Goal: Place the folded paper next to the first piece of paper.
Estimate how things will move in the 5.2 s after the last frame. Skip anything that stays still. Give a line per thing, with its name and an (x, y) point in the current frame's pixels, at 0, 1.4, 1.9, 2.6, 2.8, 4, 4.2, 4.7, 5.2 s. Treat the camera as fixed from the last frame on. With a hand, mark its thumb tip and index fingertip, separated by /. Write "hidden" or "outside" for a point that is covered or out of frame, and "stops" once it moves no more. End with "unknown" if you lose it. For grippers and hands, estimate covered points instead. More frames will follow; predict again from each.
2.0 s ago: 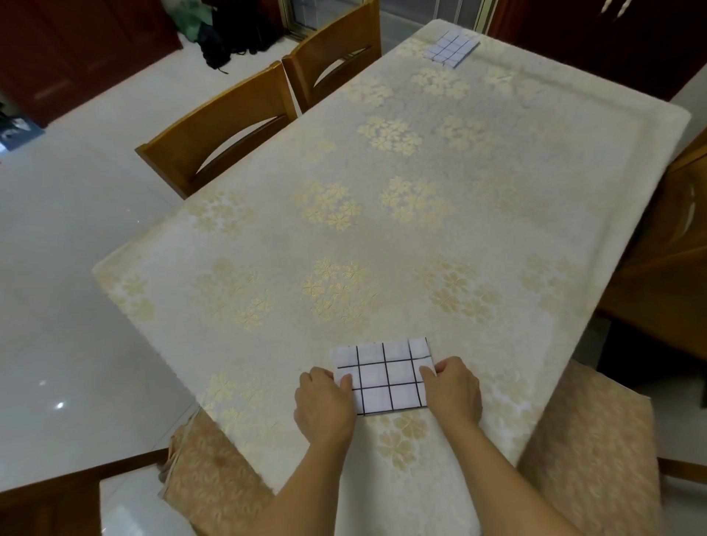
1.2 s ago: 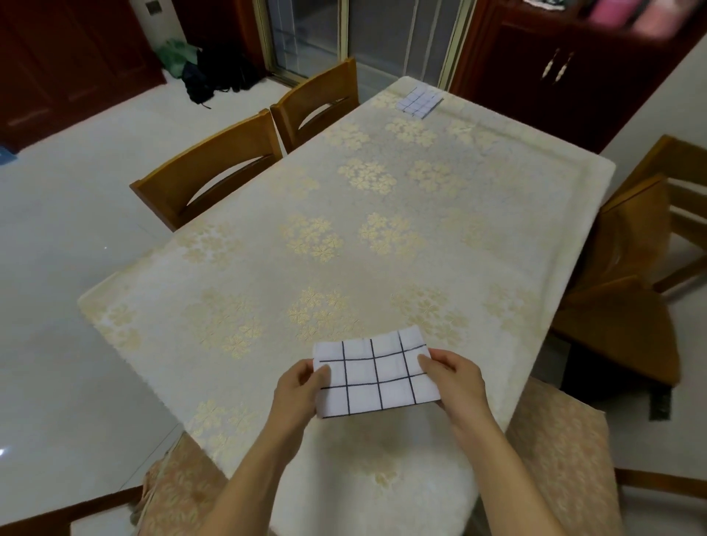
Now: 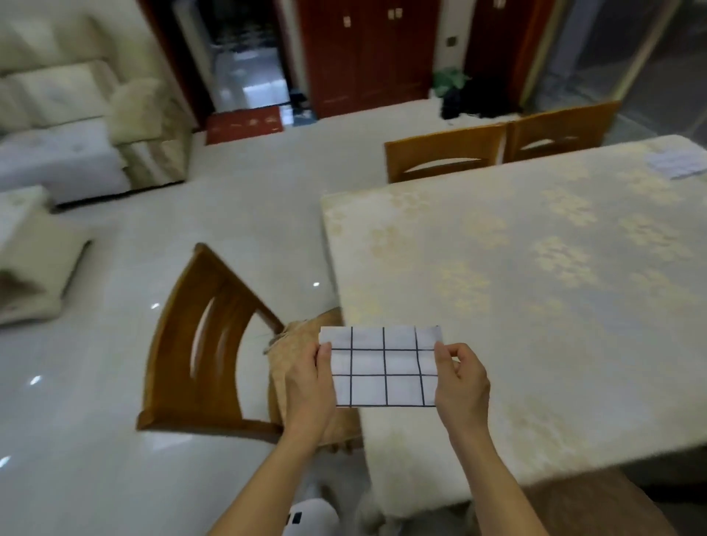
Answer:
folded white grid-patterned paper: (383, 366) outside outside (46, 232) (57, 203) (230, 124) (252, 117) (311, 103) (352, 79)
left hand: (326, 342)/(337, 343) outside outside (2, 231)/(6, 244) (19, 199)/(21, 213) (214, 113)/(208, 122) (239, 105)/(233, 113) (302, 93)/(296, 99) (347, 70)/(341, 76)
right hand: (441, 346)/(437, 365) outside (8, 291)/(8, 306) (85, 213)/(84, 225) (93, 187)/(91, 197) (254, 121)/(249, 126) (276, 116)/(271, 121) (331, 103)/(326, 108) (369, 81)/(363, 83)

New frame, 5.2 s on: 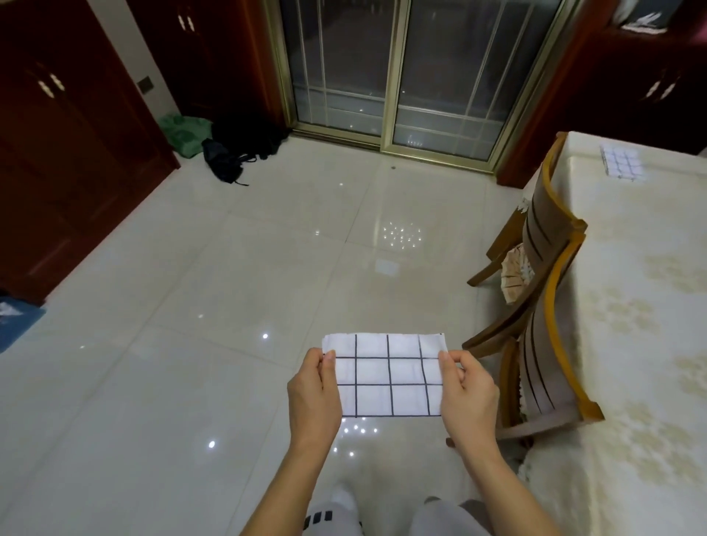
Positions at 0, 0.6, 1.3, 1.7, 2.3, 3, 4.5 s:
folded white grid-patterned paper: (388, 375) (426, 244) (464, 167) (461, 119) (470, 101) (558, 92) (621, 157)
left hand: (327, 353)/(330, 380) (381, 228)/(382, 245) (428, 153)/(428, 167) (432, 106)/(431, 115) (448, 89)/(447, 94) (544, 76)/(539, 81) (626, 145)/(620, 140)
right hand: (445, 356)/(436, 368) (472, 235)/(464, 244) (500, 162)/(495, 167) (496, 116)/(490, 123) (499, 103)/(493, 108) (586, 102)/(578, 104) (635, 174)/(625, 176)

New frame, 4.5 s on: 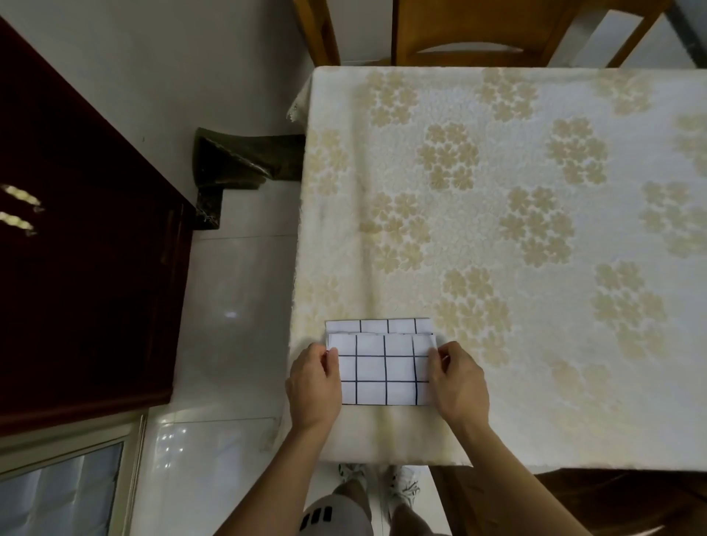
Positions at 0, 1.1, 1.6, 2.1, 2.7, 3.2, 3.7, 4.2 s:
folded white grid-patterned paper: (383, 368) (381, 365) (378, 348) (380, 346) (381, 353) stops
left hand: (330, 352)/(330, 369) (365, 435)/(354, 390) (366, 401)/(353, 359) (368, 424)/(352, 380) (367, 432)/(351, 387) (366, 440)/(348, 395) (364, 375)/(350, 335) (366, 396)/(349, 351)
right hand: (435, 350)/(437, 364) (404, 426)/(424, 380) (402, 392)/(422, 355) (399, 411)/(417, 372) (401, 423)/(418, 382) (405, 429)/(426, 388) (403, 372)/(426, 333) (409, 385)/(432, 343)

